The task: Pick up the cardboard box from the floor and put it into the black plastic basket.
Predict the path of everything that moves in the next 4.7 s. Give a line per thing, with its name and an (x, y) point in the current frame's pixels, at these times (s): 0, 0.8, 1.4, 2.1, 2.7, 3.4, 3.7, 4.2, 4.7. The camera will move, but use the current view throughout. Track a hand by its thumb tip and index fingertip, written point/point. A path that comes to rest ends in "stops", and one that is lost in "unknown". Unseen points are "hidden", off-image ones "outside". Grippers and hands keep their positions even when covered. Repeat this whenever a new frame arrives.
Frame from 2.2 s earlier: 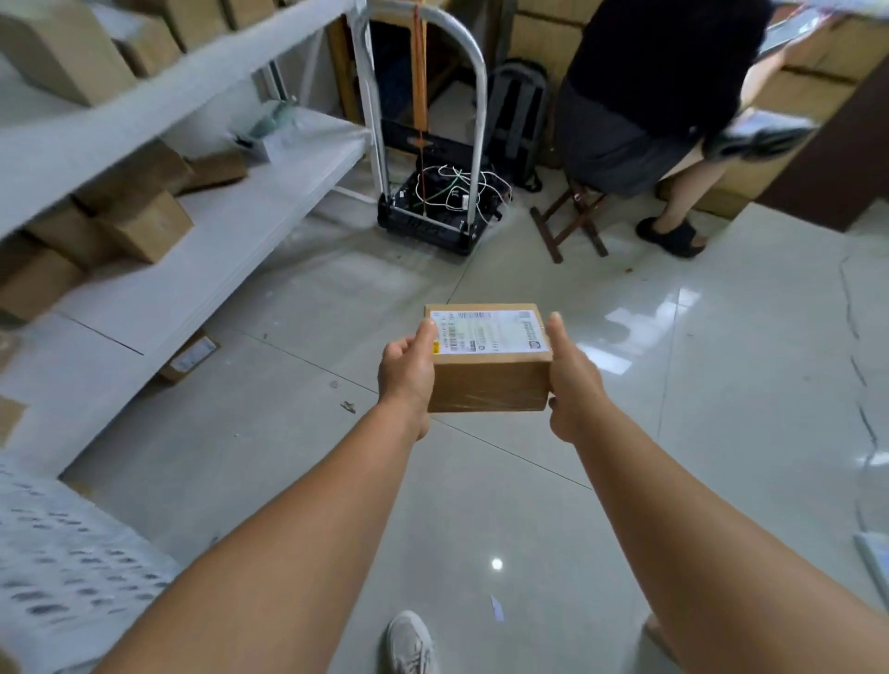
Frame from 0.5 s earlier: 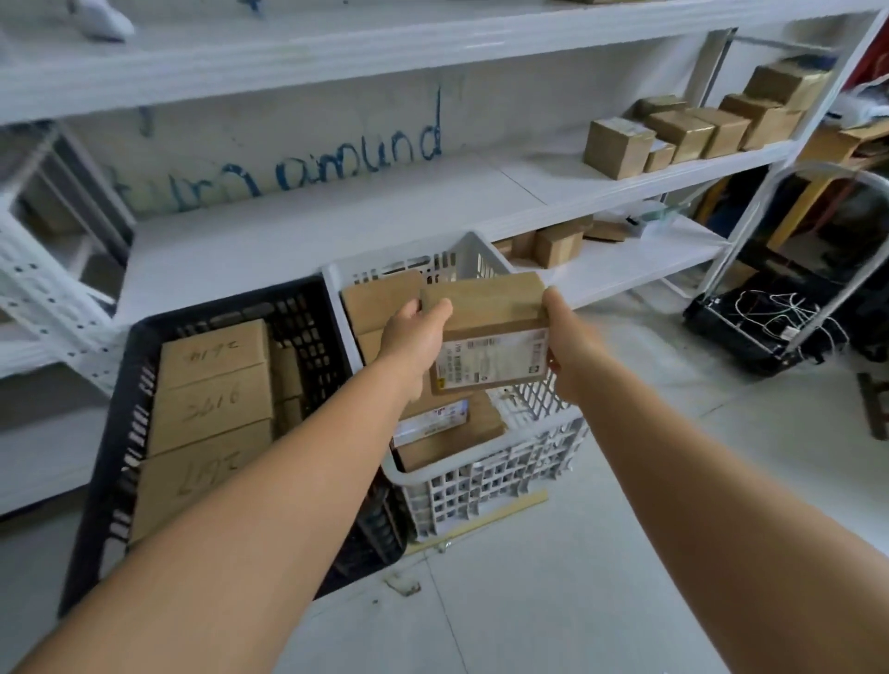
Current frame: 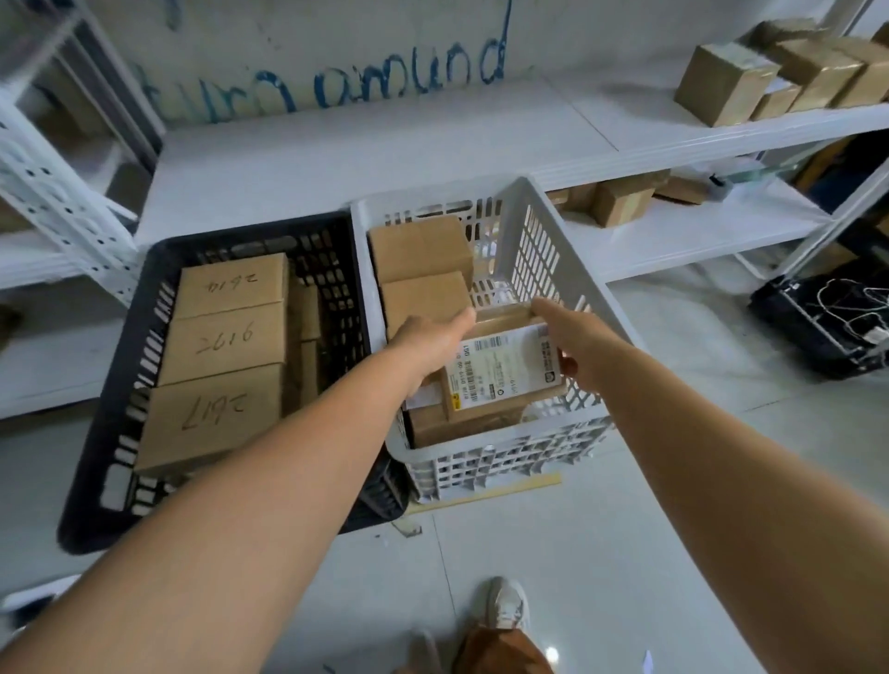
cardboard box with large white and yellow label: (500, 364) (477, 406) (473, 405) (449, 415) stops
left hand: (486, 296)/(442, 325) (451, 399)/(429, 394) (439, 399)/(433, 393) (571, 390)/(562, 376) outside outside outside outside outside
right hand: (526, 307)/(533, 333) (507, 401)/(509, 399) (496, 399)/(504, 402) (641, 397)/(611, 406) outside outside outside outside outside

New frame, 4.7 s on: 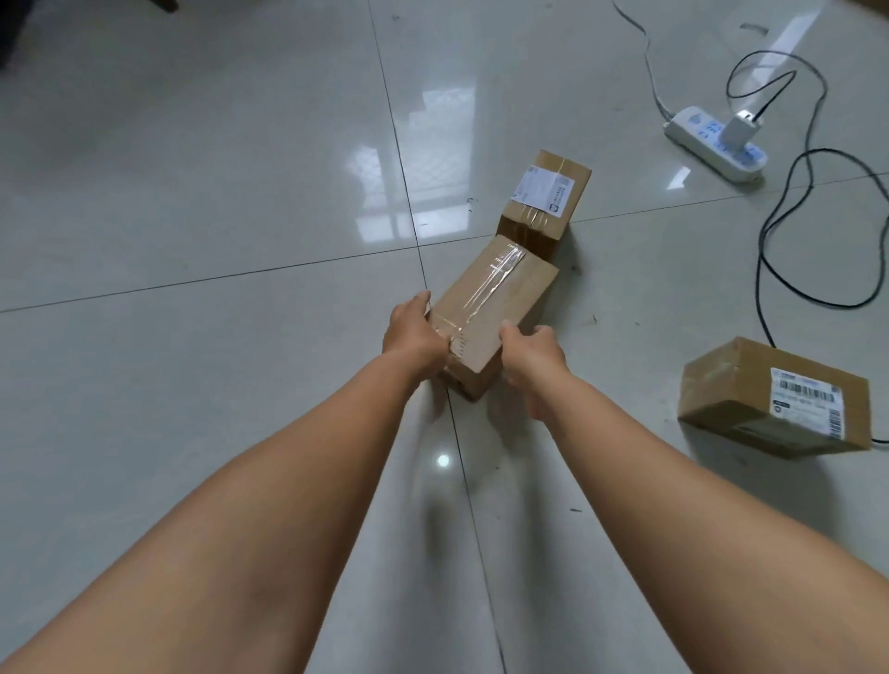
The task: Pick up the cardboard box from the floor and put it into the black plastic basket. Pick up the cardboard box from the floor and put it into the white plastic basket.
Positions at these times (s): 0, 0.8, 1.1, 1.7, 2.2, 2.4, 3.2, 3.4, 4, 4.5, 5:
cardboard box marked 2613: (490, 313) (479, 310) (457, 154) hidden hidden hidden hidden hidden hidden hidden hidden
left hand: (446, 329)/(425, 289) (366, 249)/(395, 289) outside/(256, 87) unknown
right hand: (507, 323)/(528, 330) (578, 229)/(576, 282) outside/(623, 118) unknown

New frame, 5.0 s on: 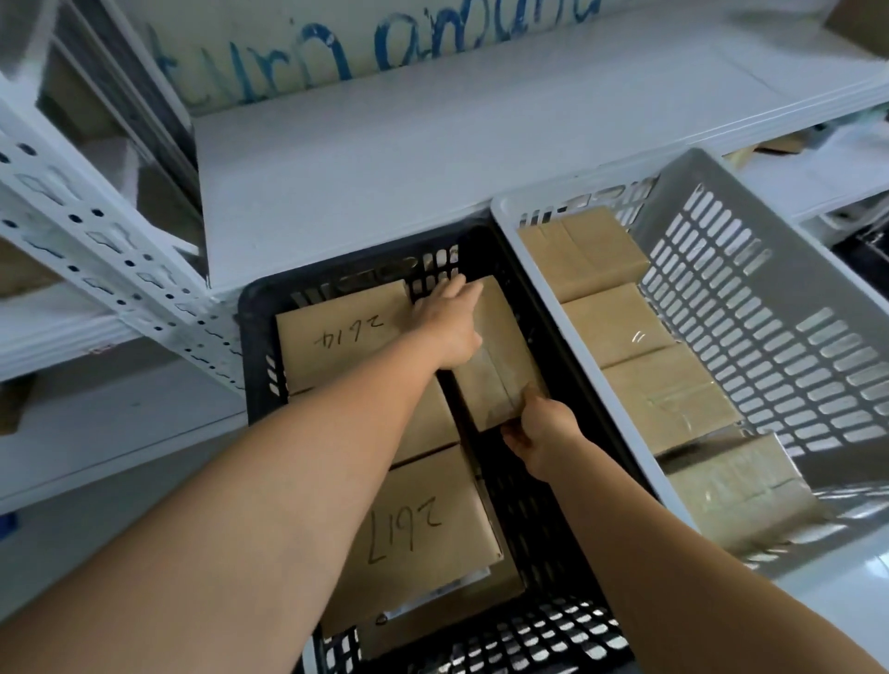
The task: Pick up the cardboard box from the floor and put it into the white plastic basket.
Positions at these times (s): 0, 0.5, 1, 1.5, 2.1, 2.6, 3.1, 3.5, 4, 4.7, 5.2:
cardboard box marked 2613: (489, 353) (478, 318) (475, 315) (476, 322) (473, 332) stops
left hand: (475, 331)/(474, 275) (470, 306)/(476, 277) (474, 319)/(468, 278) (489, 351)/(464, 306) (631, 471)/(593, 424) outside unknown
right hand: (526, 387)/(511, 403) (501, 358)/(497, 379) (495, 355)/(496, 367) (529, 376)/(522, 388) (730, 476)/(662, 479) outside unknown

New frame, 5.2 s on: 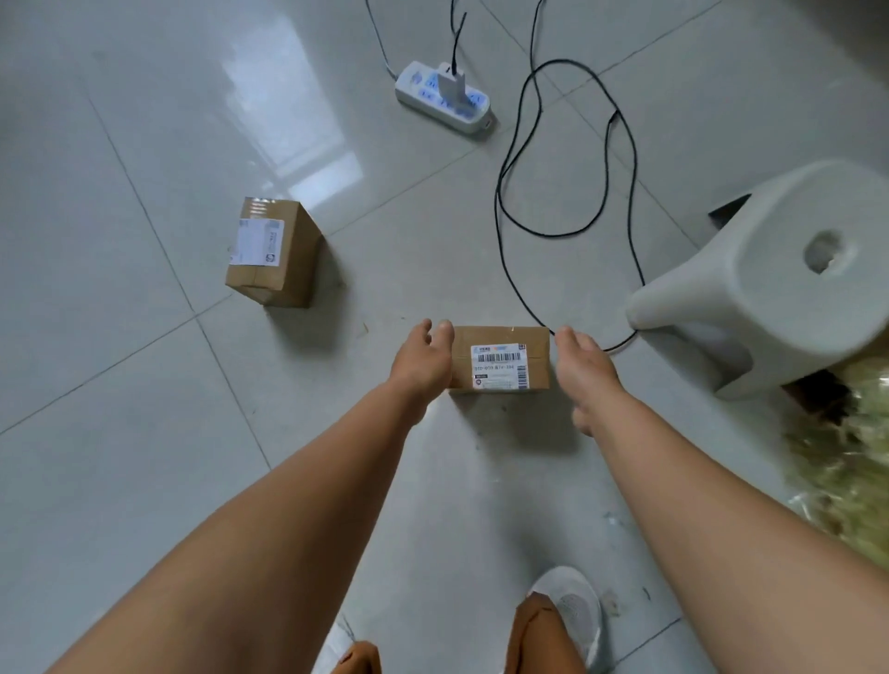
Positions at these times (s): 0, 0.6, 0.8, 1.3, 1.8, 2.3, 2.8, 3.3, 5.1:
cardboard box with barcode label and green sticker: (499, 359) (483, 336) (444, 275) hidden hidden hidden hidden hidden hidden
left hand: (445, 318)/(428, 317) (385, 283)/(418, 312) (253, 171)/(319, 228) unknown
right hand: (566, 328)/(560, 329) (565, 298)/(546, 307) (585, 195)/(544, 235) unknown

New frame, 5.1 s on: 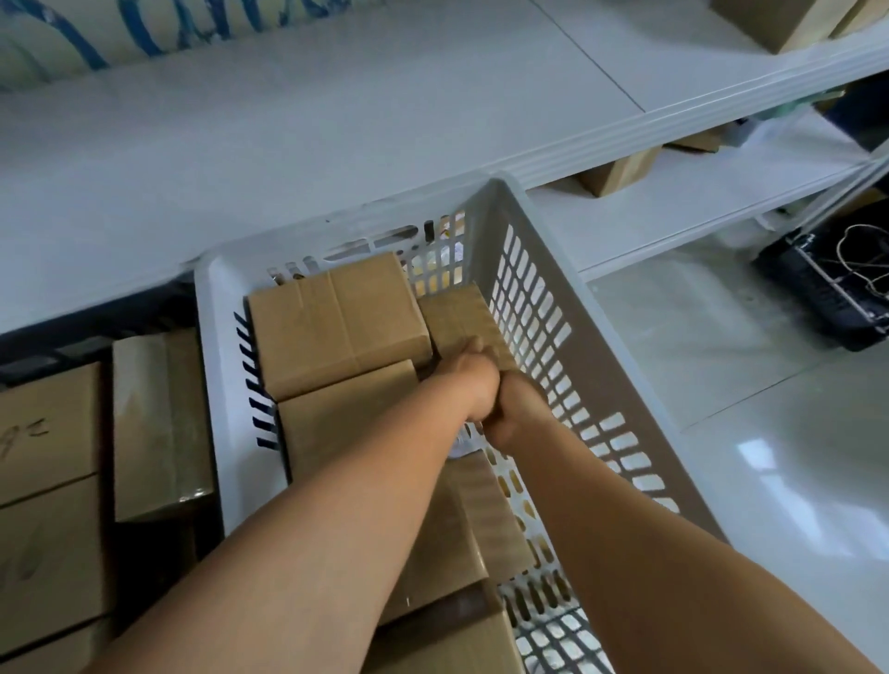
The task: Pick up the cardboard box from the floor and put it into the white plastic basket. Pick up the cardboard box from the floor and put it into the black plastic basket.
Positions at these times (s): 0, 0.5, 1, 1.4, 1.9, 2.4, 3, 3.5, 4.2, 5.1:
left hand: (472, 385)/(486, 335) (494, 341)/(486, 308) (683, 440)/(665, 391) outside outside outside outside outside outside outside
right hand: (504, 350)/(459, 380) (534, 375)/(519, 369) (762, 494)/(701, 463) outside outside outside outside outside outside unknown

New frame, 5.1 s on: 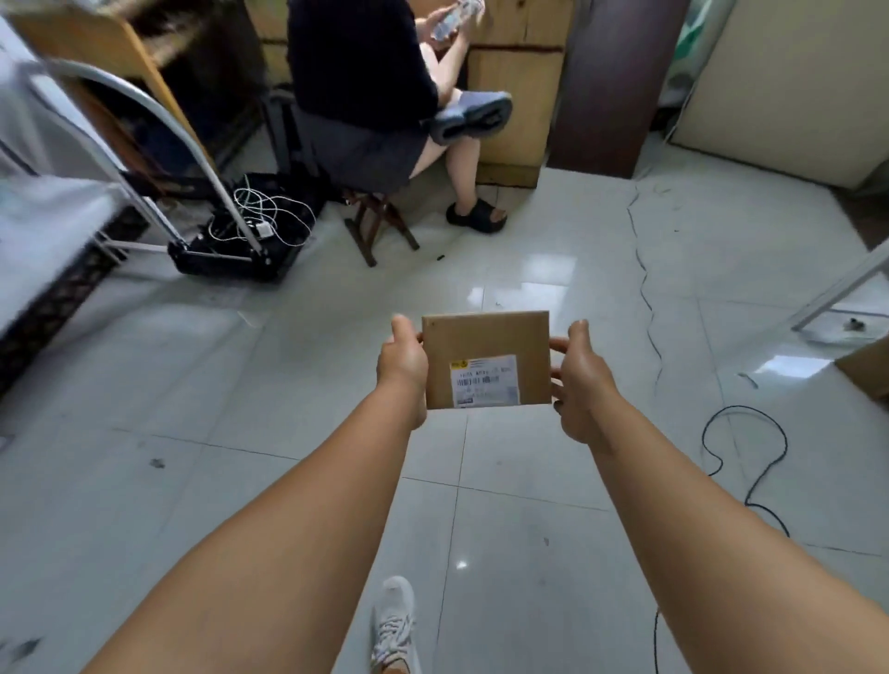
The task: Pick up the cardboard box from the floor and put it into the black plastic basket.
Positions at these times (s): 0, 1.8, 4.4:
small cardboard box with white labels: (486, 360) hidden outside

